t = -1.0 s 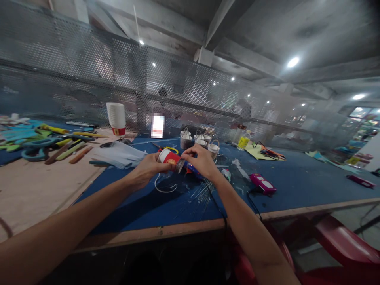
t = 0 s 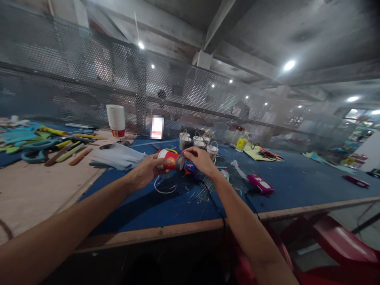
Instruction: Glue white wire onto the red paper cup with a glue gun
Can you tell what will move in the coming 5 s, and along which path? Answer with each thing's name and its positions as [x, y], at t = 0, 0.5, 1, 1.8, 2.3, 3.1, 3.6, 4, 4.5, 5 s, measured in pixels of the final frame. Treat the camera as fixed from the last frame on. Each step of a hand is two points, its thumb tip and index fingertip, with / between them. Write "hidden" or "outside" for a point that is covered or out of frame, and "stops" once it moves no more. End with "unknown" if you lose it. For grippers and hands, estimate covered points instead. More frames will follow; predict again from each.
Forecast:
red and white paper cup: [170, 160] [170, 159] [167, 157] [166, 155] [166, 159] [166, 157] [166, 156] [165, 155] [160, 154] [161, 154]
blue hot glue gun: [191, 169] [191, 169] [191, 169] [191, 169] [191, 169] [191, 169] [190, 168] [191, 169] [202, 152] [200, 135]
gray fabric strip: [180, 162] [180, 160] [179, 156] [176, 152] [178, 157] [178, 153] [176, 157] [175, 154] [170, 152] [172, 155]
left hand: [173, 162]/[173, 159] [172, 162]/[173, 157] [169, 159]/[169, 154] [164, 155]/[166, 152] [166, 158]/[168, 154] [170, 159]/[169, 155] [171, 158]/[170, 155] [169, 156]/[168, 152] [163, 153]/[162, 151] [166, 156]/[164, 152]
right hand: [185, 153]/[183, 153] [185, 151]/[183, 152] [184, 151]/[182, 151] [178, 158]/[180, 147] unknown

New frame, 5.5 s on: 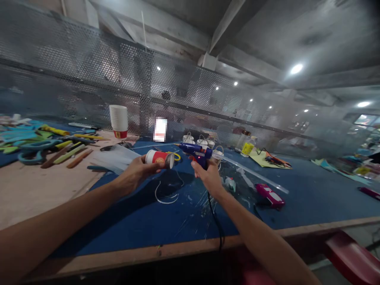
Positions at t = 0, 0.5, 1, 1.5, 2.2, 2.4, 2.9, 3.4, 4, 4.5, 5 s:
red and white paper cup: [159, 159] [158, 160] [156, 157] [154, 156] [153, 155] [153, 156] [154, 155] [161, 161] [166, 166] [157, 158] [154, 154]
blue hot glue gun: [197, 152] [188, 156] [180, 161] [181, 165] [181, 164] [182, 165] [180, 167] [196, 153] [194, 156] [189, 159] [185, 162]
gray fabric strip: [170, 162] [168, 162] [167, 162] [165, 161] [164, 160] [164, 160] [164, 161] [172, 165] [177, 171] [168, 162] [165, 159]
left hand: [166, 164]/[163, 160] [166, 164]/[164, 161] [164, 163]/[163, 160] [164, 163]/[161, 161] [163, 162]/[160, 160] [163, 162]/[159, 161] [163, 163]/[159, 162] [168, 168]/[165, 167] [172, 175]/[169, 173] [165, 164]/[162, 163] [162, 161]/[158, 162]
right hand: [193, 162]/[190, 160] [186, 165]/[184, 161] [179, 167]/[180, 165] [180, 172]/[184, 171] [181, 172]/[184, 171] [181, 172]/[183, 170] [180, 173]/[183, 170] [188, 160]/[187, 162] [184, 165]/[185, 163] [182, 167]/[181, 165] [179, 170]/[182, 172]

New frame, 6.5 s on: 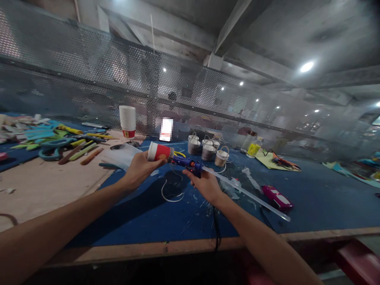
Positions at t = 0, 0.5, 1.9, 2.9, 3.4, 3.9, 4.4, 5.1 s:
red and white paper cup: [160, 153] [161, 154] [163, 155] [160, 154] [159, 153] [164, 158] [166, 160] [171, 165]
blue hot glue gun: [188, 164] [189, 164] [193, 162] [200, 165] [192, 175] hidden hidden [197, 177]
gray fabric strip: [171, 157] [172, 157] [173, 159] [171, 157] [169, 156] [176, 162] [177, 164] [182, 171]
right hand: [184, 171]/[188, 174] [185, 171]/[188, 173] [188, 168]/[190, 169] [199, 168]/[200, 176] [199, 172]/[206, 173] [179, 167]/[182, 165] [183, 168]/[185, 167] [193, 161]/[190, 160]

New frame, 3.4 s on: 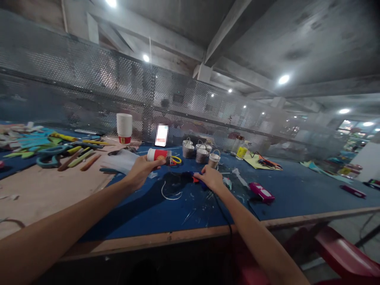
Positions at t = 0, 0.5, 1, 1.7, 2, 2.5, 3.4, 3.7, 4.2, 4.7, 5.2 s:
red and white paper cup: [159, 157] [164, 161] [165, 162] [170, 167] stops
gray fabric strip: [169, 159] [175, 164] [176, 166] [180, 171] [182, 173] [181, 175] [183, 175] [182, 176] [182, 172] stops
left hand: [167, 162]/[164, 160] [171, 165]/[170, 164] [173, 167]/[171, 165] [176, 175]/[174, 173] [177, 178]/[176, 175] [177, 179]/[176, 175] [177, 181]/[176, 177] [178, 181]/[175, 178] [176, 175]/[175, 174] [173, 163]/[175, 166] [173, 165]/[175, 167]
right hand: [194, 173]/[200, 174] [177, 169]/[180, 167] [181, 169]/[182, 169] [189, 162]/[187, 162] [188, 162]/[187, 163] [187, 163]/[187, 164] [185, 167]/[185, 169] [184, 167]/[184, 170] [185, 166]/[183, 168] [185, 168]/[182, 167] [187, 165]/[185, 164]

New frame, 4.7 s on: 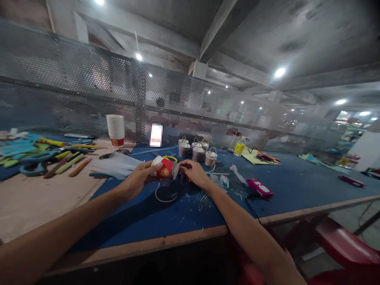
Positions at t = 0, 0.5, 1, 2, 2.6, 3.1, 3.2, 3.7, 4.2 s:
red and white paper cup: [165, 168] [165, 169] [155, 158] [148, 161] [151, 160] stops
blue hot glue gun: [185, 176] [185, 176] [185, 176] [191, 149] [181, 160] stops
gray fabric strip: [175, 171] [174, 172] [166, 160] [159, 163] [162, 163] stops
left hand: [165, 164]/[168, 166] [166, 166]/[168, 168] [155, 157]/[157, 157] [147, 159]/[148, 159] [150, 162]/[152, 158] stops
right hand: [179, 168]/[177, 167] [181, 165]/[180, 164] [181, 167]/[181, 166] [195, 154]/[194, 158] [178, 168]/[180, 172] [177, 169]/[180, 167] stops

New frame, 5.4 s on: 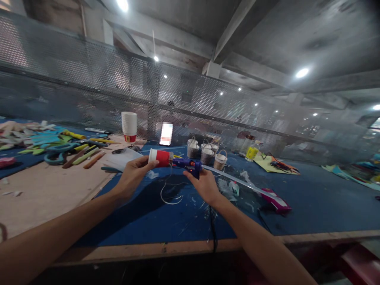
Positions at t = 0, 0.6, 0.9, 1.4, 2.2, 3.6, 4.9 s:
red and white paper cup: [160, 158] [160, 157] [160, 157] [159, 158] [158, 159] [162, 159] [170, 169]
blue hot glue gun: [188, 165] [187, 166] [186, 166] [187, 166] [200, 162] hidden hidden
gray fabric strip: [171, 162] [170, 161] [170, 161] [170, 162] [169, 162] [174, 162] [179, 174]
left hand: [160, 161]/[162, 157] [159, 160]/[161, 156] [159, 160]/[161, 157] [158, 159]/[162, 156] [157, 159]/[158, 157] [160, 161]/[164, 158] [168, 170]/[172, 168]
right hand: [185, 172]/[188, 171] [184, 173]/[189, 171] [184, 173]/[188, 170] [184, 174]/[188, 171] [194, 165]/[196, 174] [175, 169]/[175, 170] [182, 164]/[183, 163]

